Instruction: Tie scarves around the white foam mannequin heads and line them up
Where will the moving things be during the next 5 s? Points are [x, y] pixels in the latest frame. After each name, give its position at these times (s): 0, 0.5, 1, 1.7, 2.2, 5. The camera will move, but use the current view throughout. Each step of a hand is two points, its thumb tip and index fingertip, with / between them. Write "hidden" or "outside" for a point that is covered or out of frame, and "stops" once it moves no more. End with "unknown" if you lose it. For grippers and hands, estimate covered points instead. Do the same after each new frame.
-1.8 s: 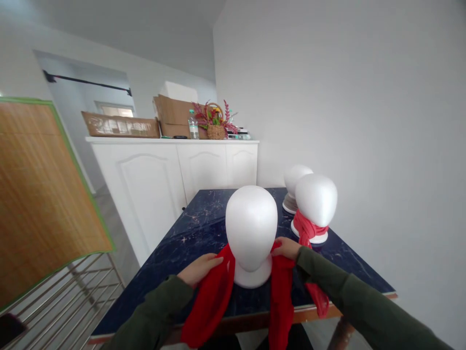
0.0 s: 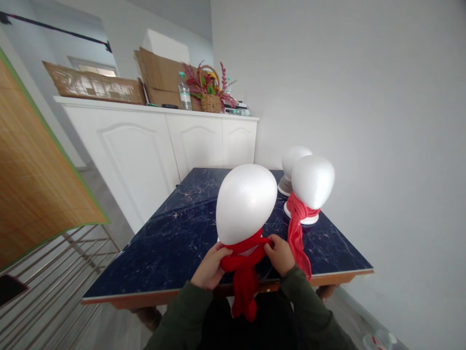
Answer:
white foam mannequin head: [246, 209] [246, 209] [246, 209] [246, 209] [246, 209] [364, 221]
bright red scarf: [245, 264] [243, 267] [246, 265] [263, 260] [268, 260] [349, 266]
left hand: [236, 251]/[236, 240] [227, 256]/[235, 251] [239, 253]/[244, 243] [237, 253]/[237, 240] [237, 256]/[236, 247] unknown
right hand: [266, 243]/[265, 247] [268, 238]/[267, 233] [250, 269]/[246, 262] [289, 258]/[291, 240] [310, 247]/[312, 244] [348, 247]/[354, 232]

